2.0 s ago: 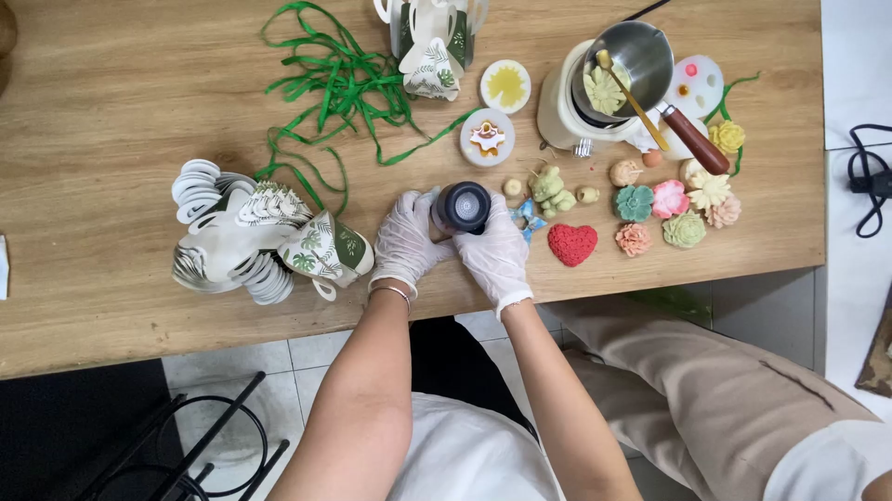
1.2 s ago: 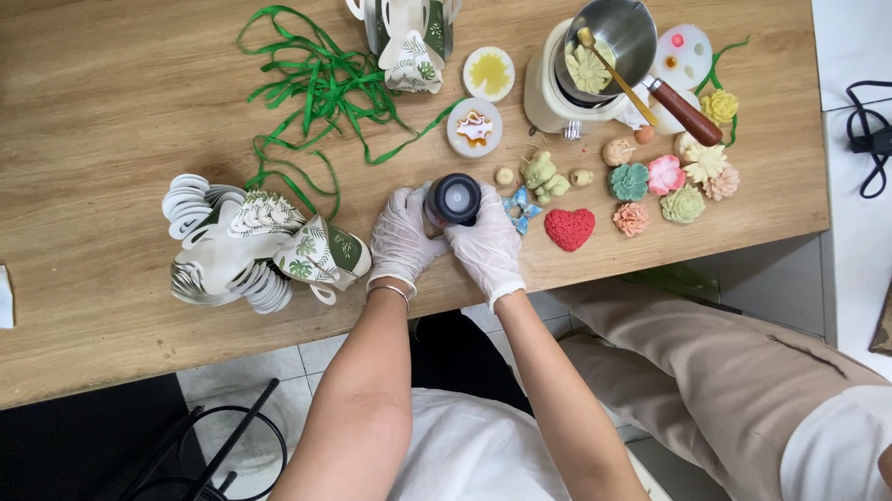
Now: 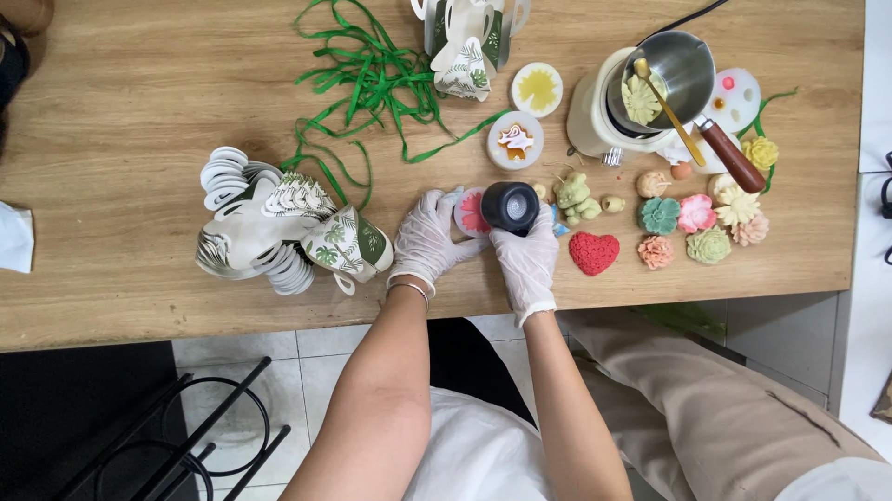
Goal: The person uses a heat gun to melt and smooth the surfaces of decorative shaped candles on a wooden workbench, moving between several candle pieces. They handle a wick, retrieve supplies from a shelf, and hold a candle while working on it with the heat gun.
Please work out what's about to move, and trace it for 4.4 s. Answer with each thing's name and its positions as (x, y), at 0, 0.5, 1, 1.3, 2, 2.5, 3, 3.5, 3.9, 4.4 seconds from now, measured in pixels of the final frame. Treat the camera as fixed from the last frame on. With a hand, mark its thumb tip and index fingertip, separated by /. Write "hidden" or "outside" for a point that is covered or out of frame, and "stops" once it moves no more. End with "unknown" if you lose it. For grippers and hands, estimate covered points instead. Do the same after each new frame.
dark handheld blower (heat gun): (511, 210) (518, 230) (505, 237) (509, 235) (510, 236) (511, 235) (503, 232) (511, 209) (490, 218) (511, 216)
right hand: (495, 226)/(517, 199) (501, 242)/(522, 215) (491, 252)/(516, 221) (493, 249)/(515, 221) (494, 249)/(518, 220) (493, 246)/(524, 219) (489, 242)/(522, 213) (493, 219)/(530, 190) (478, 239)/(507, 200) (491, 226)/(523, 198)

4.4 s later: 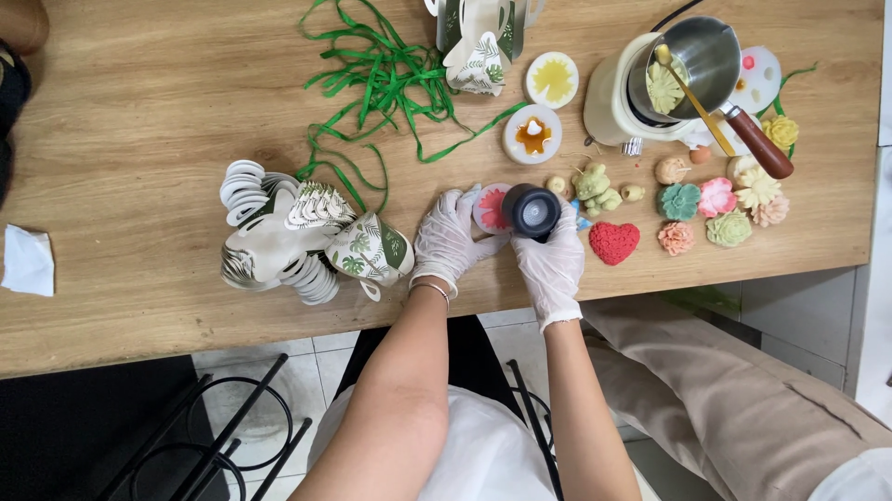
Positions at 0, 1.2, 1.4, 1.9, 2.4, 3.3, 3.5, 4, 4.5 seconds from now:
dark handheld blower (heat gun): (532, 214) (527, 230) (527, 231) (537, 219) (512, 215) (579, 268) (573, 270) (567, 271) (561, 264)
right hand: (513, 225)/(544, 195) (511, 244)/(538, 210) (512, 246)/(539, 211) (516, 225)/(547, 199) (501, 235)/(528, 194) (592, 278)/(550, 228) (582, 284)/(544, 224) (573, 289)/(537, 225) (556, 288)/(539, 220)

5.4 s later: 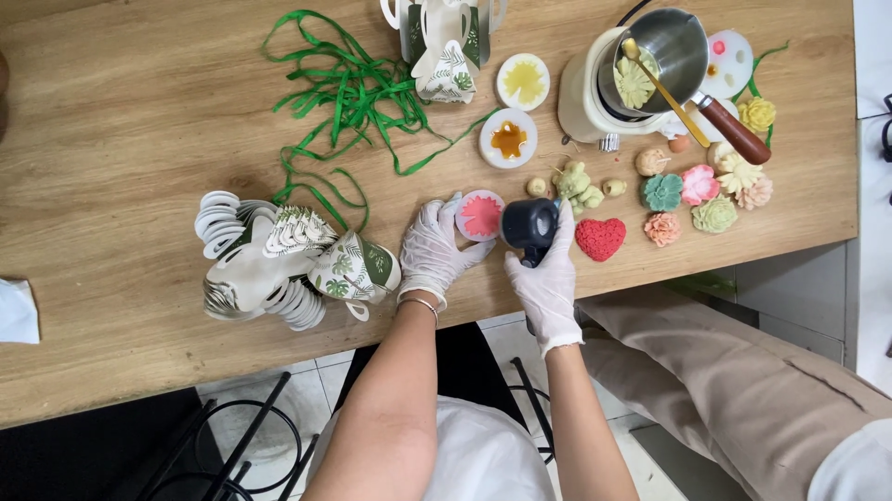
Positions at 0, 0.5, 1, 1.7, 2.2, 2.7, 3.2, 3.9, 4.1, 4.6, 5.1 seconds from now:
dark handheld blower (heat gun): (531, 230) (517, 237) (547, 269) (557, 331) (544, 327) (550, 267) (582, 244) (496, 277) (486, 266) (483, 257) (483, 257)
left hand: (493, 246)/(452, 193) (488, 248)/(456, 193) (493, 248)/(455, 193) (493, 249)/(451, 190) (482, 246)/(446, 192) (489, 247)/(447, 189) (490, 244)/(447, 193) (485, 341)/(464, 316) (457, 365)/(442, 350) outside/(177, 491) outside
right hand: (509, 256)/(569, 199) (508, 270)/(568, 204) (515, 294)/(586, 245) (534, 342)/(565, 314) (516, 340)/(551, 316) (528, 289)/(551, 257) (570, 279)/(580, 229) (530, 283)/(485, 248) (525, 272)/(477, 244) (449, 250)/(442, 228) outside

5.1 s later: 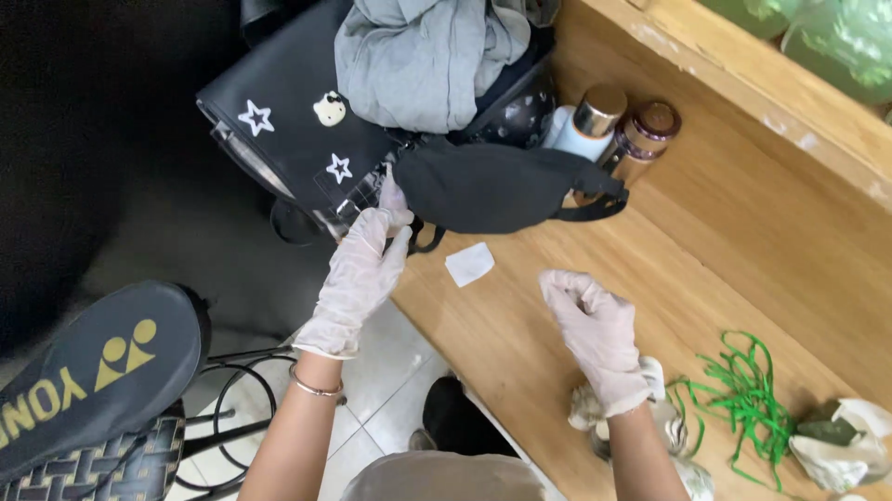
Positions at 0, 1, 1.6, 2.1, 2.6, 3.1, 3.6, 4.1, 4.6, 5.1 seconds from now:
black waist bag with purple pompom: (488, 188) (509, 209) (498, 191) (490, 199) (486, 214) (490, 210) (498, 202) (497, 213) (496, 210) (486, 229)
white charging cable: hidden hidden hidden hidden hidden hidden (436, 137) (436, 137) (436, 149) (419, 56)
left hand: (405, 236)/(404, 220) (401, 177)/(386, 169) (370, 156)/(358, 111) (393, 192)/(396, 180) (391, 171)/(391, 158) (429, 164)/(446, 149) (412, 177)/(434, 145) (394, 177)/(426, 135) (406, 175)/(430, 137) (466, 162)/(452, 145)
right hand: (550, 287)/(550, 282) (380, 151)/(410, 157) (376, 142)/(392, 141) (401, 172)/(402, 182) (541, 177)/(545, 188) (514, 162)/(517, 174) (426, 176)/(422, 170) (440, 211)/(446, 207) (458, 194)/(459, 190) (449, 106)/(449, 111)

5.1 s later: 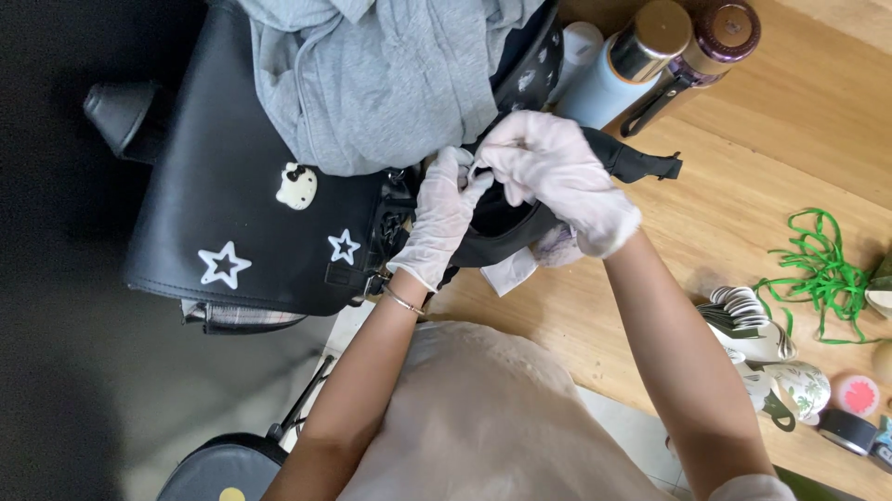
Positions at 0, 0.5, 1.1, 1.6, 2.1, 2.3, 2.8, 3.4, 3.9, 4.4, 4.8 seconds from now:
black waist bag with purple pompom: (513, 209) (528, 193) (551, 190) (527, 201) (528, 198) (524, 196) (533, 189) (531, 195) (544, 187) (535, 193) (529, 196)
white charging cable: (477, 167) (604, 175) (503, 169) (552, 155) (588, 149) (589, 151) (576, 148) (614, 113) (529, 126) (523, 129) (555, 120)
left hand: (494, 178)/(465, 160) (486, 169)/(481, 161) (450, 168)/(481, 184) (486, 217)/(488, 202) (496, 174)/(485, 163) (493, 172)/(485, 173) (496, 170)/(490, 174) (482, 169)/(477, 166) (491, 166)/(481, 164) (501, 171)/(482, 175) (497, 163)/(492, 166)
right hand: (486, 157)/(487, 163) (768, 191)/(727, 206) (516, 214)/(512, 182) (517, 174)/(511, 180) (566, 164)/(541, 180) (557, 166)/(536, 182) (529, 176)/(514, 194) (579, 133)/(556, 147) (503, 171)/(511, 167) (518, 170)/(519, 174) (554, 161)/(552, 167)

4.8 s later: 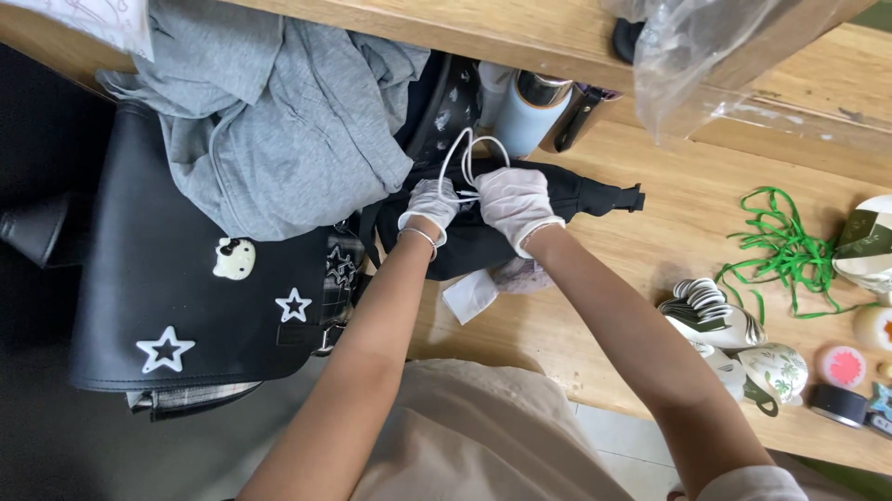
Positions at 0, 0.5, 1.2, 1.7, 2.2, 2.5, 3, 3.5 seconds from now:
black waist bag with purple pompom: (481, 223) (486, 222) (483, 229) (457, 228) (450, 224) (455, 230) (457, 236) (447, 233)
white charging cable: (468, 163) (434, 232) (446, 236) (388, 268) (374, 247) (389, 257) (395, 268) (390, 262)
white charger plug: hidden hidden hidden hidden (396, 288) (411, 324) hidden hidden
left hand: (451, 192)/(447, 195) (455, 207)/(449, 208) (461, 194)/(460, 210) (414, 215)/(397, 228) (412, 309)/(381, 272) (433, 336)/(410, 305) (510, 342)/(501, 316) (531, 318)/(521, 296)
right hand: (490, 191)/(490, 197) (466, 235)/(472, 238) (467, 227)/(467, 219) (418, 236)/(418, 233) (403, 204)/(403, 205) (405, 238)/(403, 236) (417, 243)/(412, 231) (431, 250)/(441, 252)

